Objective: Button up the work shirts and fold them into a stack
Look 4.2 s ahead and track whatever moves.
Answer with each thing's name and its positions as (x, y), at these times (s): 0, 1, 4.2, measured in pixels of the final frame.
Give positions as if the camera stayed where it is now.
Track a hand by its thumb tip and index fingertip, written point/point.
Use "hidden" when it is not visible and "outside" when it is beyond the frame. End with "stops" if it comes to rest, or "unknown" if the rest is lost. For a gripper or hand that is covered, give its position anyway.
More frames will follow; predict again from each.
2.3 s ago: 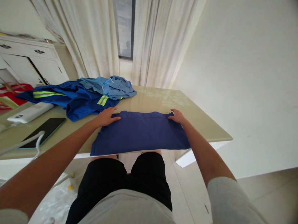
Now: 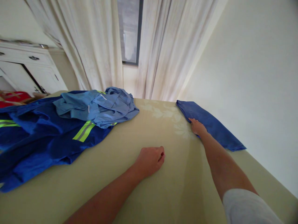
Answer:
navy blue work shirt: (209, 123) (216, 132) (216, 132)
light blue work shirt with thin yellow chest stripe: (112, 107) (107, 122) (159, 176)
left hand: (163, 156)/(162, 157) (133, 159)/(135, 154) (105, 143)/(117, 146)
right hand: (193, 124)/(189, 118) (164, 143)/(163, 136) outside

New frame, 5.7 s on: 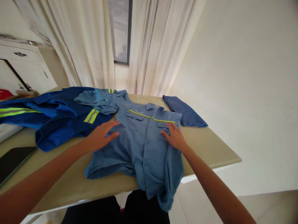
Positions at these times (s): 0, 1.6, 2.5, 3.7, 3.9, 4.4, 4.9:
light blue work shirt with thin yellow chest stripe: (144, 144) (146, 147) (129, 148) (130, 154) (127, 152) stops
right hand: (163, 131)/(166, 122) (189, 157)/(186, 154) (140, 148)/(140, 135) (145, 119)/(148, 114) (142, 120)/(145, 116) stops

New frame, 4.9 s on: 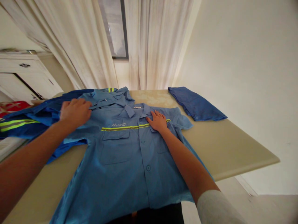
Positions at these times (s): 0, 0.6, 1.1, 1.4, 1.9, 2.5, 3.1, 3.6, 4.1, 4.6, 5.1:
light blue work shirt with thin yellow chest stripe: (133, 156) (142, 151) (140, 149) (141, 149) (142, 149) (142, 149) (142, 146) (142, 148) (141, 152) (142, 158) (141, 159)
left hand: (103, 112)/(102, 112) (140, 119)/(142, 114) (142, 122)/(140, 124) (142, 120)/(142, 122) (142, 118)/(144, 119) (144, 117)/(144, 114) (148, 124)/(144, 128) (148, 122)/(144, 126) (149, 127)/(146, 125) (153, 148)/(149, 147) (151, 149)/(150, 147)
right hand: (147, 117)/(152, 112) (140, 124)/(145, 124) (143, 130)/(143, 131) (143, 129)/(143, 130) (144, 125)/(146, 126) (145, 143)/(146, 141) (146, 139)/(148, 139) (144, 137)/(150, 135) (148, 147)/(151, 146) (154, 170)/(153, 171) (154, 165)/(154, 166)

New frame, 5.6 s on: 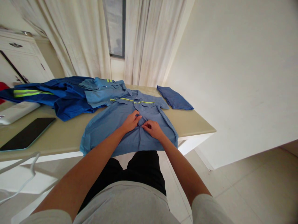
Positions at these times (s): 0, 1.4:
left hand: (142, 117)/(140, 116) (143, 120)/(141, 123)

